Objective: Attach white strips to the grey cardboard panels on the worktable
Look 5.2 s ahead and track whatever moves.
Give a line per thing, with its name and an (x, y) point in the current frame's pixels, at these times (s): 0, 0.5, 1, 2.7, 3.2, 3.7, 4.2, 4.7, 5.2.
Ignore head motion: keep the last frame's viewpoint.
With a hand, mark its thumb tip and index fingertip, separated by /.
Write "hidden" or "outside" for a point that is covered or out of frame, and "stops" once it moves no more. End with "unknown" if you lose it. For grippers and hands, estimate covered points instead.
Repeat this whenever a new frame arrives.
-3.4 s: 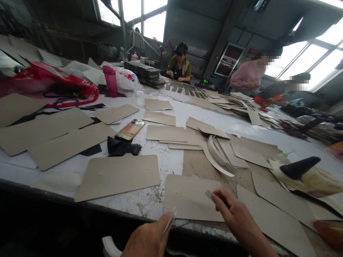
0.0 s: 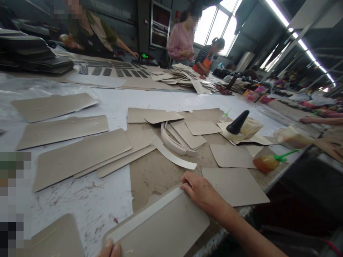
white strip: (147, 213) (149, 212) (156, 208) (157, 206) (153, 207) stops
right hand: (184, 185)/(184, 186) (190, 181)/(190, 180) (201, 200)/(184, 188) (201, 203)/(186, 193) (201, 203)/(184, 194) (201, 203)/(184, 192) (199, 202)/(181, 193) (181, 214)/(163, 205) (183, 214)/(164, 206)

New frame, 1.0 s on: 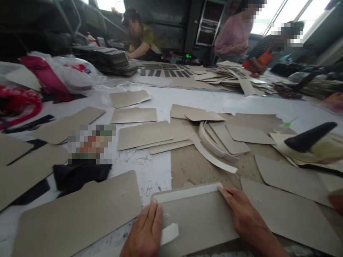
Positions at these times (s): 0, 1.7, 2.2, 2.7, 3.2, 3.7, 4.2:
bundle of white strips: (167, 235) (111, 249) (167, 226) (167, 226) (166, 227) (166, 228) (118, 245)
left hand: (143, 231)/(159, 208) (148, 222)/(161, 202) (143, 221)/(161, 202) (142, 221)/(164, 202) (145, 219)/(162, 202) stops
right hand: (234, 205)/(217, 186) (233, 208)/(219, 192) (235, 208)/(218, 191) (235, 208)/(218, 190) (232, 205)/(215, 189) (212, 208)/(197, 192) (214, 208)/(197, 193)

